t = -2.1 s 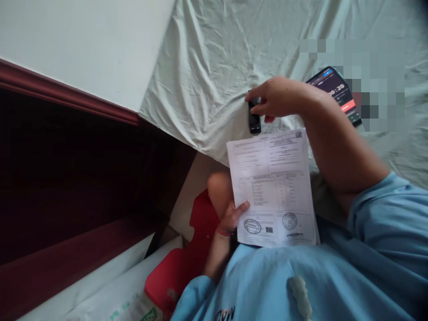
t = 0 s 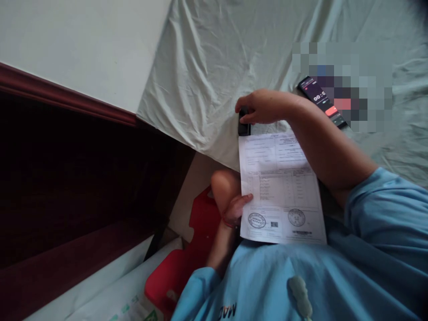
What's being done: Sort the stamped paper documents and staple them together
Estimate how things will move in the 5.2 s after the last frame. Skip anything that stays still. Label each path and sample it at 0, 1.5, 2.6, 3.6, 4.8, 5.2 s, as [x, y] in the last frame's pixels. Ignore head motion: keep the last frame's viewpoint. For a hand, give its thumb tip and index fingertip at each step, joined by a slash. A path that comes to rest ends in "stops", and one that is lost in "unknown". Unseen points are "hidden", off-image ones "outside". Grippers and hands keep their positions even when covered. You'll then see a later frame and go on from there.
left hand: [252, 196]/[260, 195] [247, 193]/[262, 191] [248, 194]/[256, 192] [247, 195]/[254, 189] [248, 190]/[260, 184] [249, 189]/[259, 186]
right hand: [238, 125]/[235, 116] [241, 118]/[239, 115] [260, 146]/[253, 148] [254, 153]/[237, 147] [216, 109]/[216, 102] [220, 115]/[220, 114]

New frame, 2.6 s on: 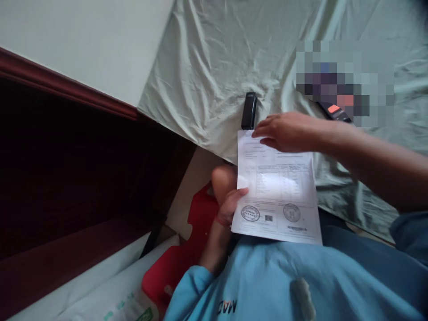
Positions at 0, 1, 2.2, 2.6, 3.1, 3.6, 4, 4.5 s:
stack of stamped paper documents: [277, 185] [279, 186] [278, 182] [280, 180] [278, 178] [276, 176] [278, 181] [261, 182]
left hand: [249, 189]/[256, 189] [248, 190]/[255, 185] [249, 186]/[260, 181] [249, 185]/[259, 183] [250, 184]/[260, 181] [250, 186]/[258, 183] [253, 192]/[258, 189] [246, 204]/[250, 199]
right hand: [261, 141]/[255, 143] [256, 148]/[239, 142] [219, 103]/[218, 97] [222, 110]/[222, 109] [226, 109]/[225, 112] [224, 109]/[224, 107] [230, 84]/[228, 87] [299, 145]/[297, 156]

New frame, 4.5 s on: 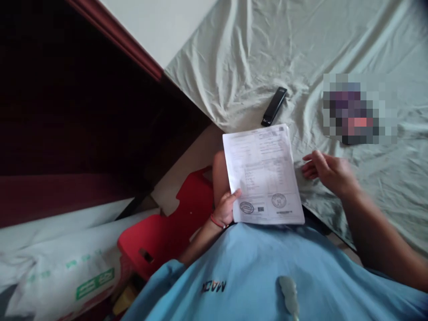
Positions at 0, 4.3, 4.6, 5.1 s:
stack of stamped paper documents: [263, 176] [287, 160] [285, 158] [295, 161]
left hand: [243, 191]/[247, 189] [241, 168]/[241, 167] [254, 179]/[254, 181] [262, 178]/[257, 175]
right hand: [309, 150]/[302, 161] [361, 137]/[351, 134] [322, 147]/[323, 148] [326, 151]/[325, 145]

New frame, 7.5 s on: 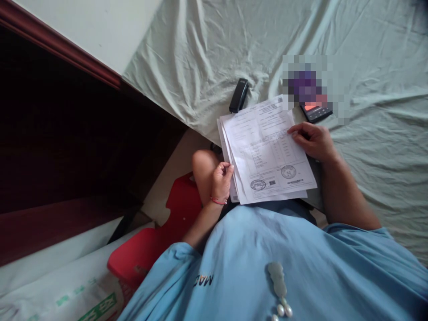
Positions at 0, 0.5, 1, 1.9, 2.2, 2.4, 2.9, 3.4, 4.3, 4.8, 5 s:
stack of stamped paper documents: [267, 151] [264, 153] [261, 156] [262, 163] [262, 91] [256, 74] [253, 121] [260, 160] [267, 157] stops
left hand: [234, 164]/[229, 168] [229, 160]/[225, 158] [238, 162]/[234, 159] [246, 177]/[247, 168] [233, 147]/[225, 137] [225, 139]/[216, 120] [231, 150]/[230, 145] [231, 174]/[230, 174] [227, 168]/[228, 171] [236, 169]/[228, 168] [230, 165]/[224, 171]
right hand: [292, 137]/[287, 136] [290, 136]/[285, 133] [282, 140]/[279, 139] [280, 157]/[278, 155] [294, 121]/[294, 102] [296, 113]/[294, 96] [278, 130]/[275, 130] [277, 140]/[282, 143] [291, 133]/[293, 137] [283, 137]/[290, 139] [286, 136]/[292, 138]

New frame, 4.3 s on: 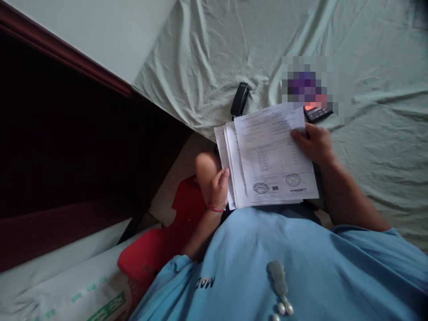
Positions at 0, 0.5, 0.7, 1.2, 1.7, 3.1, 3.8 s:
stack of stamped paper documents: [269, 157] [269, 158] [269, 158] [269, 152] [270, 151] stops
left hand: [229, 168]/[231, 171] [238, 169]/[231, 168] [233, 166]/[227, 172] [232, 156]/[228, 166] [234, 158]/[233, 160] [231, 159]/[225, 162] [233, 160]/[218, 152]
right hand: [292, 133]/[294, 137] [284, 137]/[292, 139] [287, 136]/[293, 138] [298, 130]/[299, 132] [296, 130]/[296, 130] [303, 130]/[304, 120] [299, 130]/[301, 122]

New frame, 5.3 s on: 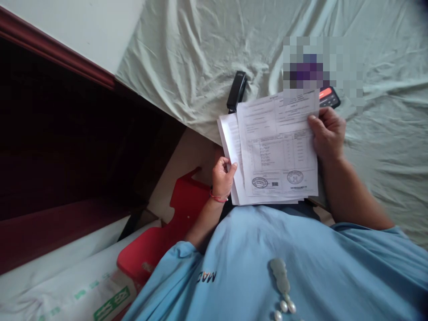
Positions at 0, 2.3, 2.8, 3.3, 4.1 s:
stack of stamped paper documents: [272, 150] [267, 157] stops
right hand: [306, 115]/[310, 121] [294, 130]/[294, 123] [293, 125]/[293, 120] [290, 128]/[288, 127] unknown

